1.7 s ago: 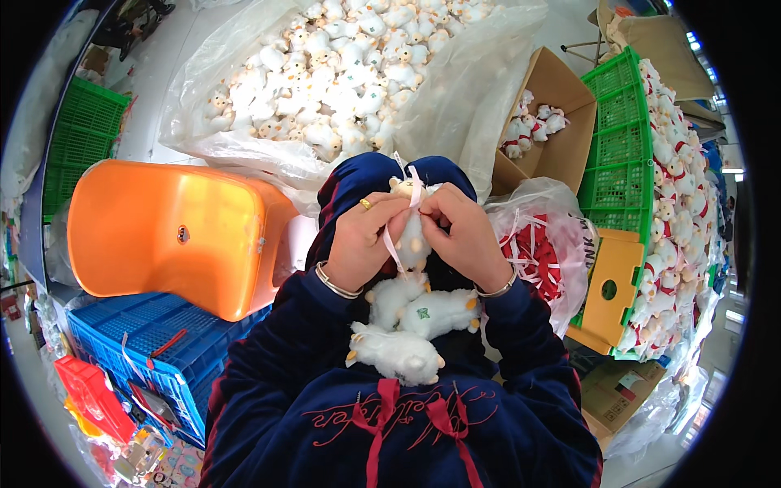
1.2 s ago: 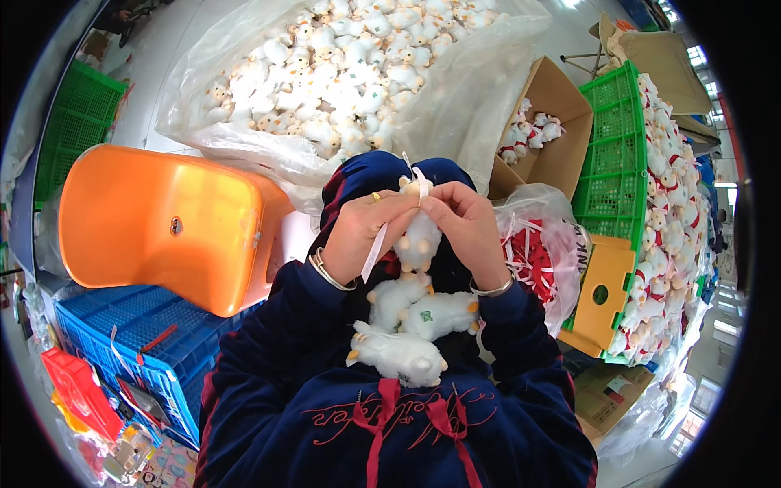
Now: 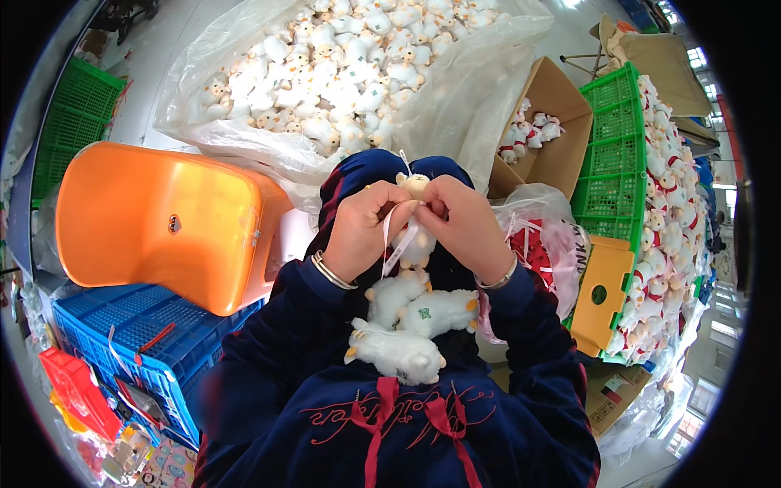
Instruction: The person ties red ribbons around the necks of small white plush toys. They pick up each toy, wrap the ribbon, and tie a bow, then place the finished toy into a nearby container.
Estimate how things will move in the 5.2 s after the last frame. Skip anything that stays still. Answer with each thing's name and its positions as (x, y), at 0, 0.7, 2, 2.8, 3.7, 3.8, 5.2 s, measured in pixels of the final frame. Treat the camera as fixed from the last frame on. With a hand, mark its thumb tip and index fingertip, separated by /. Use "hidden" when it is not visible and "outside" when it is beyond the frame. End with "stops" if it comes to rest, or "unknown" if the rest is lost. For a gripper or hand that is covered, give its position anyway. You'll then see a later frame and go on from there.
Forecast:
red cape with pink ribbon ties: (414, 210) (420, 212) (422, 209) (398, 224) (428, 209) (428, 208) (419, 215)
right hand: (420, 212)/(432, 206) (435, 220)/(433, 211) (438, 219)/(440, 228) (421, 207)/(419, 200) (460, 193)/(457, 200) (479, 174)/(472, 183) (415, 223)/(419, 209)

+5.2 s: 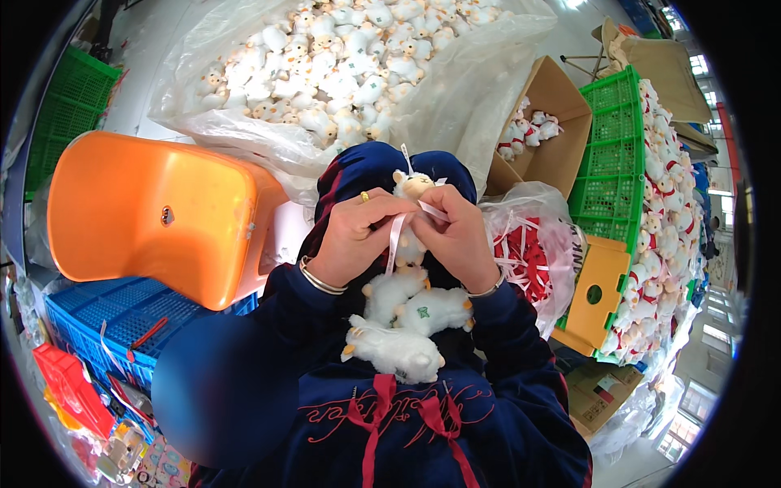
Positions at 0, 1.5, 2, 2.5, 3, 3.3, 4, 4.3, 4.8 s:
red cape with pink ribbon ties: (419, 210) (433, 203) (434, 207) (436, 209) (437, 211) stops
left hand: (405, 220)/(412, 208) (428, 213)/(431, 206) (425, 214)/(425, 210) (428, 212)/(426, 215) (430, 218)/(431, 215) (427, 220)/(432, 216) stops
right hand: (414, 219)/(419, 204) (438, 200)/(437, 208) (448, 208)/(449, 213) (452, 227)/(447, 226) (439, 216)/(435, 207) (446, 212)/(442, 206) (449, 209)/(447, 197) (443, 219)/(440, 201) (447, 216)/(442, 204)

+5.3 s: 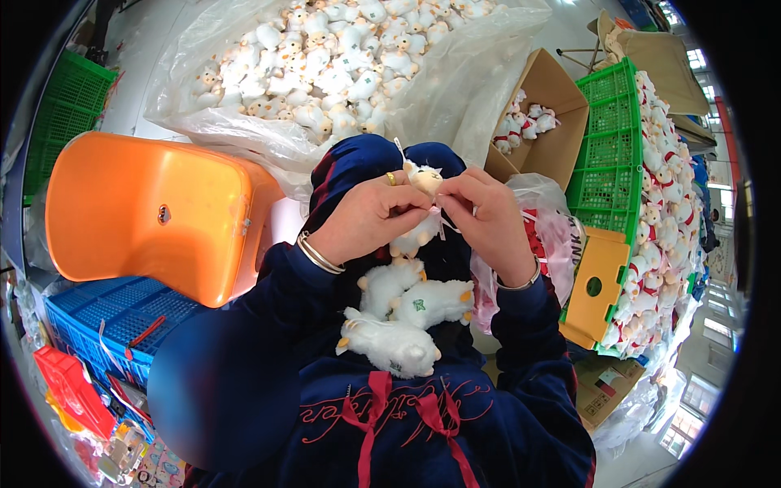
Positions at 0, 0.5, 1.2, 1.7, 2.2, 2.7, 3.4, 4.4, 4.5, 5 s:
red cape with pink ribbon ties: (434, 209) (431, 209) (427, 210) (424, 198) (425, 206) (426, 205) (423, 206) (420, 207) stops
left hand: (422, 215)/(426, 210) (423, 217)/(422, 212) (416, 202)/(412, 203) (413, 198)/(414, 198) (414, 207)/(417, 204) (415, 210)/(418, 205) (417, 207)/(413, 206) (413, 206)/(410, 205) (413, 204)/(409, 202) (411, 210)/(410, 203)
right hand: (444, 199)/(443, 193) (431, 199)/(432, 195) (433, 213)/(431, 206) (426, 205)/(429, 196) (428, 210)/(427, 202) (433, 200)/(428, 200) (428, 212)/(429, 210) (424, 211)/(429, 205) stops

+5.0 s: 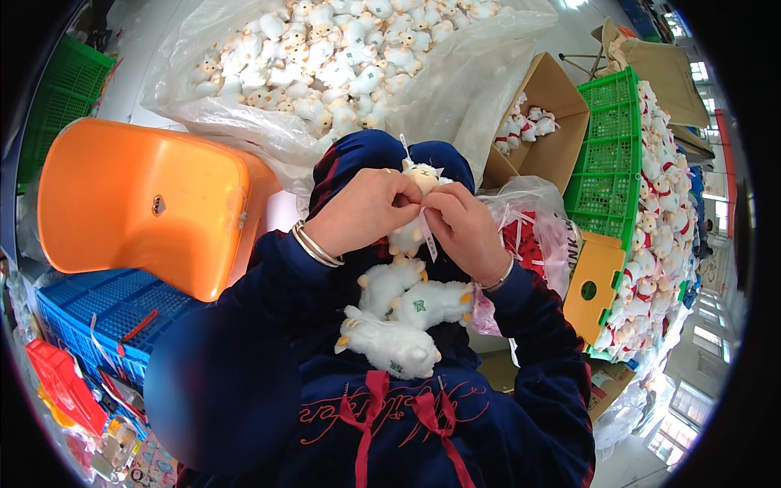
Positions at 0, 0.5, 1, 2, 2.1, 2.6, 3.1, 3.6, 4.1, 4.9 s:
left hand: (414, 209)/(413, 201) (411, 211)/(411, 206) (413, 208)/(414, 202) (419, 187)/(404, 204) (418, 184)/(406, 203) (409, 205)/(399, 205) (412, 210)/(399, 205) (414, 202)/(401, 200) (405, 212)/(398, 201) (403, 200)/(390, 208)
right hand: (427, 214)/(426, 203) (427, 210)/(431, 204) (427, 209)/(432, 204) (436, 230)/(436, 232) (445, 220)/(447, 218) (452, 205)/(451, 197) (437, 205)/(433, 205) (438, 224)/(436, 216) (427, 214)/(426, 210) (416, 213)/(419, 215)

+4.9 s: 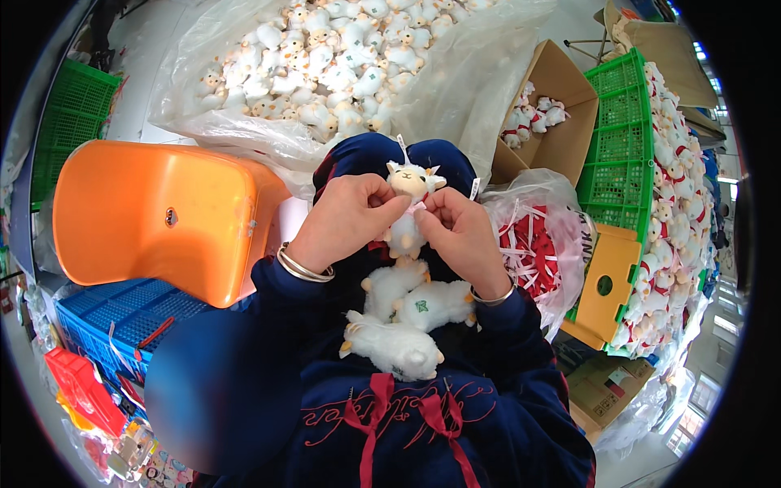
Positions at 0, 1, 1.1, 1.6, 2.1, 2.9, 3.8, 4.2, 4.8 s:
right hand: (417, 214)/(421, 216) (421, 208)/(426, 216) (420, 208)/(425, 215) (423, 205)/(421, 213) (441, 208)/(437, 206) (429, 204)/(424, 211) (425, 205)/(422, 211) stops

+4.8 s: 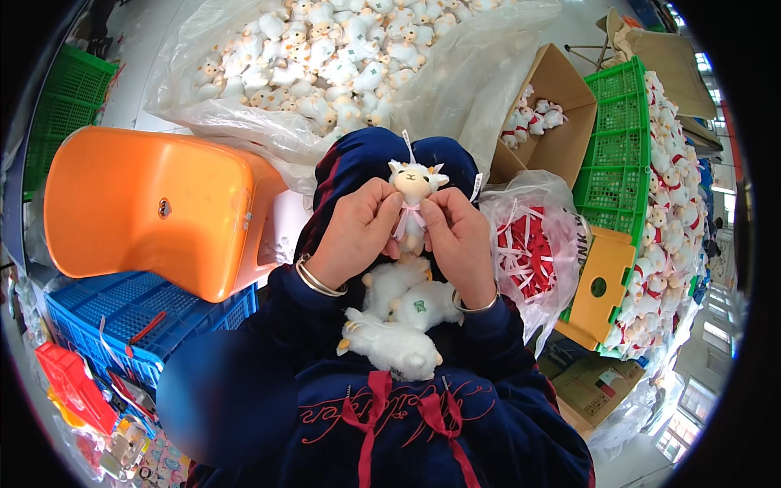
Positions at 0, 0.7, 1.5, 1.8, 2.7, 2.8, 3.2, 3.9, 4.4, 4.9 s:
small white plush lamb: (411, 211) (409, 213) (413, 210) (412, 212) (418, 206) (416, 206) (411, 207) (425, 186) (552, 139) (523, 129)
red cape with pink ribbon ties: (409, 209) (410, 214) (414, 214) (413, 213) (416, 208) (414, 207) (411, 211) (426, 191) (551, 137) hidden
left hand: (398, 196)/(400, 210) (396, 205)/(395, 220) (405, 209)/(398, 218) (412, 216)/(400, 220) (399, 216)/(381, 205) (413, 231)/(388, 203) (411, 232)/(394, 197) (417, 230)/(405, 186) (432, 219)/(423, 176) (377, 186)/(389, 183)
right hand: (424, 203)/(423, 208) (423, 207)/(422, 215) (428, 205)/(425, 217) (423, 208)/(423, 216) (441, 214)/(440, 211) (431, 220)/(436, 206) (421, 232)/(430, 214) (430, 229)/(448, 199) (535, 174)/(583, 146) (520, 234)/(520, 232)

